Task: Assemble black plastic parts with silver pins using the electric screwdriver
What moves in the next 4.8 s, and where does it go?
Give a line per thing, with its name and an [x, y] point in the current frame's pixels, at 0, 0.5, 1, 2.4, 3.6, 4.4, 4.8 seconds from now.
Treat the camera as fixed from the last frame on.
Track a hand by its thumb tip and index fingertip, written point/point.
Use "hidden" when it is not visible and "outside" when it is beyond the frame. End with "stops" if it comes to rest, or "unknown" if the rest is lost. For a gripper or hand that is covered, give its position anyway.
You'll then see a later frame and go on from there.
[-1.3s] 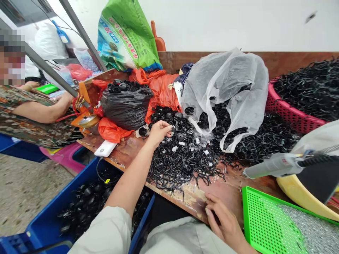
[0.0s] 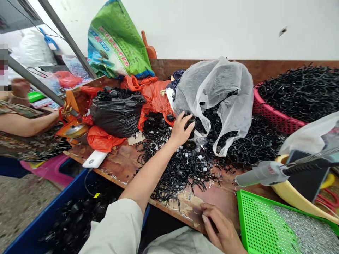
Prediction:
small white gearbox: hidden [179, 145] [202, 170] [208, 198] [211, 197] stops
left hand: [192, 125]/[191, 117] [176, 145]/[179, 142] [201, 173]/[200, 168] [211, 206]/[208, 195] [216, 206]/[208, 198] [214, 205]/[211, 194] [213, 203]/[210, 193]
right hand: [207, 221]/[203, 219] [211, 219]/[204, 215] [220, 195]/[216, 192] [217, 199]/[215, 196] [215, 197]/[215, 199] [217, 201]/[217, 202] [217, 202]/[218, 202]

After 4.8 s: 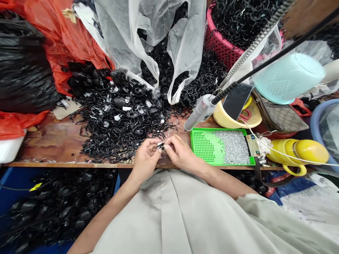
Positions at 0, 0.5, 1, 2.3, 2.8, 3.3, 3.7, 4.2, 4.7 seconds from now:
small white gearbox: [161, 146] [160, 144] [162, 146] [158, 146] [157, 146] [156, 149] [155, 153] [137, 149] [145, 152]
left hand: [163, 150]/[160, 143] [161, 150]/[160, 142] [166, 152]/[161, 145] [163, 150]/[156, 146] [162, 152]/[156, 147] [161, 154]/[159, 148] [162, 158]/[163, 153] [139, 148]/[139, 144] [129, 142]/[126, 135]
right hand: [166, 147]/[167, 148] [166, 145]/[166, 147] [168, 144]/[169, 147] [164, 143]/[163, 145] [164, 145]/[163, 146] [160, 150]/[159, 149] [160, 155]/[157, 156] [139, 153]/[135, 146] [137, 133]/[137, 126]

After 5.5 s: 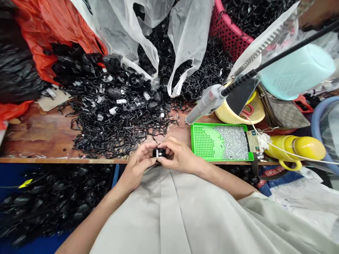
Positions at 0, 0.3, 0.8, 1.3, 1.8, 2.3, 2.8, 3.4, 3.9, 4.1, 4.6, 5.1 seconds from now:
small white gearbox: [157, 152] [158, 161] [130, 154] [139, 153] [138, 156] hidden hidden [147, 150] [153, 150] [153, 151] [151, 151] [145, 149]
round black plastic shell: [160, 152] [164, 162] [136, 160] [143, 157] [143, 164] [150, 149] [152, 150] [151, 157] [159, 157] [157, 160] [153, 156] [146, 151]
left hand: [158, 157]/[159, 145] [161, 161]/[163, 157] [134, 158]/[132, 149] [143, 157]/[142, 152] [145, 159]/[142, 154] [151, 151]/[149, 145] [155, 152]/[152, 145] [153, 154]/[150, 148] [161, 154]/[157, 147] [155, 155]/[156, 152] [149, 147]/[151, 144] [142, 145]/[144, 143]
right hand: [160, 158]/[157, 148] [161, 169]/[156, 158] [149, 149]/[148, 150] [145, 165]/[145, 164] [158, 132]/[156, 131] [157, 151]/[160, 151] [157, 154]/[160, 154] [152, 141]/[158, 144] [158, 145]/[165, 149] [158, 149]/[165, 152] [174, 119]/[169, 119] [155, 148]/[150, 142]

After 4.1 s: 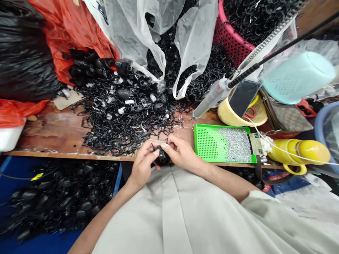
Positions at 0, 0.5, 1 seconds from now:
small white gearbox: [159, 148] [157, 148] [150, 146]
round black plastic shell: [163, 157] [158, 153] [152, 149]
left hand: [161, 152]/[161, 149] [155, 144]/[156, 142] [149, 142]/[150, 141]
right hand: [163, 147]/[170, 150] [179, 119]/[174, 119] [161, 146]/[156, 140]

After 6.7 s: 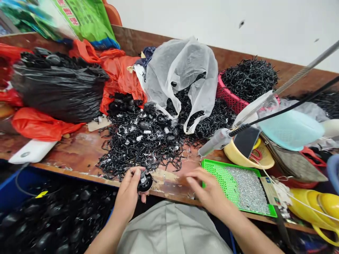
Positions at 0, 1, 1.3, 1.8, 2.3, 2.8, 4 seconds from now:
small white gearbox: [143, 177] [148, 169] [145, 169] [148, 169] [165, 177] [162, 161] [166, 172]
round black plastic shell: [145, 183] [153, 176] [149, 174] [151, 176] [166, 186] [165, 169] [169, 179]
thin black plastic leg piece: hidden hidden hidden hidden [180, 163] [180, 172] hidden
left hand: [141, 172]/[143, 172] [153, 171]/[153, 167] [150, 170]/[149, 166] [152, 171]/[150, 167] [166, 178]/[167, 172] [165, 164]/[165, 161] [174, 176]/[171, 168]

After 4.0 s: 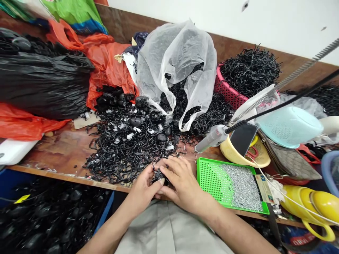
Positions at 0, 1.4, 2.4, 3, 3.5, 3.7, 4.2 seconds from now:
grey electric screwdriver: [212, 138] [212, 138] [211, 133] [221, 143] [212, 162] [203, 161] [218, 158]
small white gearbox: [158, 174] hidden [167, 170] [165, 171] [166, 172] [165, 172] [168, 173]
round black plastic shell: [162, 182] [162, 208] [171, 177] [169, 178] [170, 181] [170, 182] [172, 182]
thin black plastic leg piece: hidden [168, 194] [170, 165] [170, 167] [169, 166] [168, 166] [171, 166]
left hand: [166, 179]/[164, 170] [163, 206]/[170, 199] [175, 174]/[167, 168] [173, 173]/[167, 169] [174, 174]/[170, 170] [173, 174]/[168, 171] [175, 176]/[169, 172]
right hand: [161, 191]/[159, 169] [174, 205]/[174, 204] [194, 140]/[197, 133] [200, 143]/[204, 136] [190, 162]/[188, 171] [184, 163]/[183, 164] [189, 164]/[187, 160]

